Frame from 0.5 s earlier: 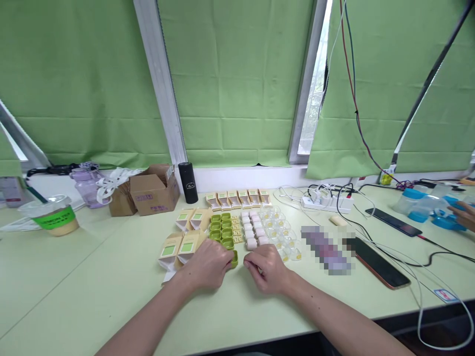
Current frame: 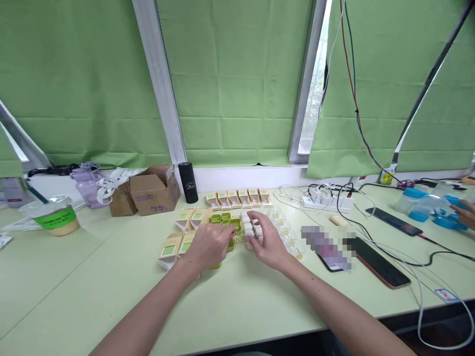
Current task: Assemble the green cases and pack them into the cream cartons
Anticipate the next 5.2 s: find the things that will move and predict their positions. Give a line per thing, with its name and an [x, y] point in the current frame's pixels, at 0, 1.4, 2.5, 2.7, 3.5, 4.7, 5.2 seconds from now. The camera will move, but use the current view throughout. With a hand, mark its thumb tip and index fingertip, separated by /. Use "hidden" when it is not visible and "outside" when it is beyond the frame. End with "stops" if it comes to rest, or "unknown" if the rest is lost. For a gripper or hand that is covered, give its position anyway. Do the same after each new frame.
green plastic case: [231, 240] [241, 226] [241, 225] [240, 225] [244, 227] [226, 217] [226, 217]
left hand: [229, 233]/[230, 236] [233, 232]/[239, 221] [236, 227]/[237, 224] [235, 226]/[237, 227] [233, 234]/[244, 219] [231, 224]/[224, 209] [231, 225]/[223, 210]
right hand: [250, 237]/[247, 215] [246, 231]/[247, 218] [245, 233]/[243, 216] [243, 232]/[242, 217] [244, 234]/[247, 221] [246, 249]/[242, 250] [246, 250]/[243, 252]

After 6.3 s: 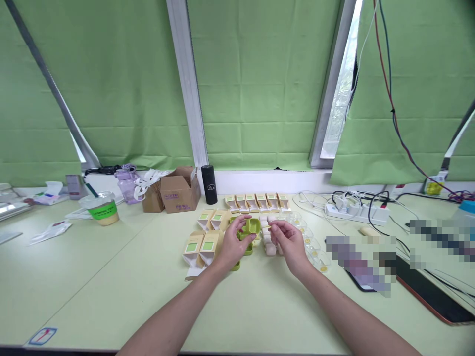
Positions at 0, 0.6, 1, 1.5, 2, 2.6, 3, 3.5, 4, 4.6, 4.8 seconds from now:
green plastic case: [253, 226] [255, 227] [256, 228] [258, 232] [259, 236] [260, 238] [260, 237] [258, 232] [265, 229] [261, 234] [262, 234]
small yellow loop: [269, 226] [271, 226] [270, 228] [265, 233] hidden hidden hidden [253, 233] [259, 229] stops
left hand: [257, 235]/[252, 218] [258, 237]/[255, 220] [259, 237]/[255, 220] [260, 240]/[258, 223] [261, 245]/[262, 227] [260, 247]/[263, 230] [260, 248]/[264, 229] [260, 241]/[260, 222] [257, 232]/[257, 229] [256, 234]/[256, 236] [256, 233]/[255, 236]
right hand: [271, 224]/[270, 226] [274, 225]/[273, 225] [269, 229]/[270, 227] [270, 234]/[264, 232] [269, 236]/[263, 234] [269, 237]/[262, 237] [269, 237]/[262, 238] [266, 243]/[261, 223] [268, 237]/[265, 222] [265, 242]/[262, 225] [265, 241]/[262, 225]

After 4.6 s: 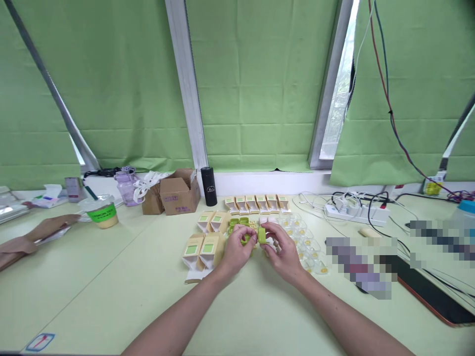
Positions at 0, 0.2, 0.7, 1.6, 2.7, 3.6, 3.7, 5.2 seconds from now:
green plastic case: [261, 235] [262, 235] [262, 234] [265, 231] [261, 233] [260, 233] [260, 233] [249, 221]
left hand: [256, 236]/[256, 238] [255, 235]/[255, 238] [255, 234]/[254, 238] [248, 229]/[250, 227] [258, 240]/[258, 226] [258, 240]/[258, 226] [257, 240]/[258, 225] [251, 229]/[245, 215]
right hand: [265, 243]/[262, 226] [265, 243]/[262, 226] [265, 243]/[263, 227] [268, 239]/[267, 223] [267, 241]/[258, 234] [267, 241]/[258, 236] [266, 241]/[260, 235] [271, 243]/[268, 241]

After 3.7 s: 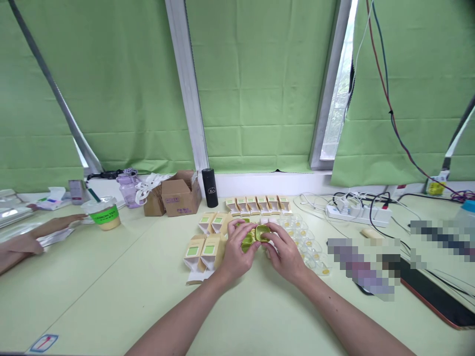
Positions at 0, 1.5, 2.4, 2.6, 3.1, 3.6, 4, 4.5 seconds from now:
green plastic case: [261, 233] [250, 222] [245, 221] [246, 221] stops
white rounded insert: [269, 252] [269, 252] [265, 246] [269, 230] [273, 226] stops
left hand: [258, 241]/[259, 226] [252, 229]/[246, 216] [247, 226]/[242, 215] [248, 228]/[243, 215] stops
right hand: [267, 242]/[261, 236] [272, 244]/[269, 242] [268, 250]/[268, 244] [272, 229]/[271, 230] [278, 224]/[274, 224] [271, 226]/[272, 219] [264, 228]/[267, 218] [265, 228]/[267, 221]

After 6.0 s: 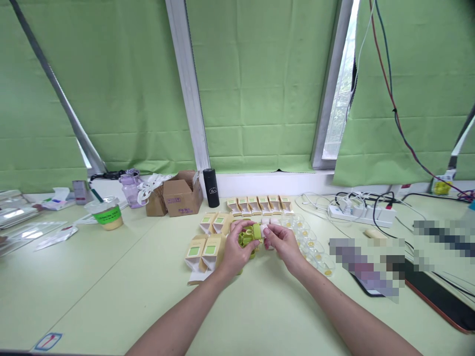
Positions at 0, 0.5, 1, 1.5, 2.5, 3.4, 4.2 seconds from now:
right hand: [263, 228]/[260, 233] [262, 230]/[259, 224] [263, 229]/[265, 231] [259, 235]/[263, 224] [263, 241]/[254, 229] stops

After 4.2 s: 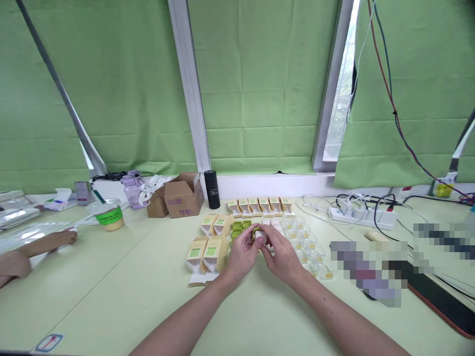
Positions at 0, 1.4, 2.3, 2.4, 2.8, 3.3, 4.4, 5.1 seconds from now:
green plastic case: [257, 234] [261, 234] [254, 224] [255, 224] [254, 224] [252, 224] [244, 221] [244, 220]
white rounded insert: [260, 238] [268, 232] hidden hidden hidden hidden hidden hidden
clear lid with yellow spot: hidden hidden [304, 266] [302, 267] [287, 265] [267, 263] [266, 229] [263, 232]
left hand: [264, 236]/[261, 223] [251, 239]/[264, 228] [255, 229]/[252, 224] [255, 228]/[252, 224] [254, 229]/[251, 224] [253, 227]/[248, 223] [245, 222]/[243, 221] [244, 223]/[242, 221]
right hand: [264, 243]/[258, 226] [266, 227]/[264, 231] [306, 257]/[300, 255] [311, 269]/[305, 263] [297, 270]/[291, 273] [280, 271]/[268, 256] [274, 222]/[274, 223] [260, 238]/[268, 222]

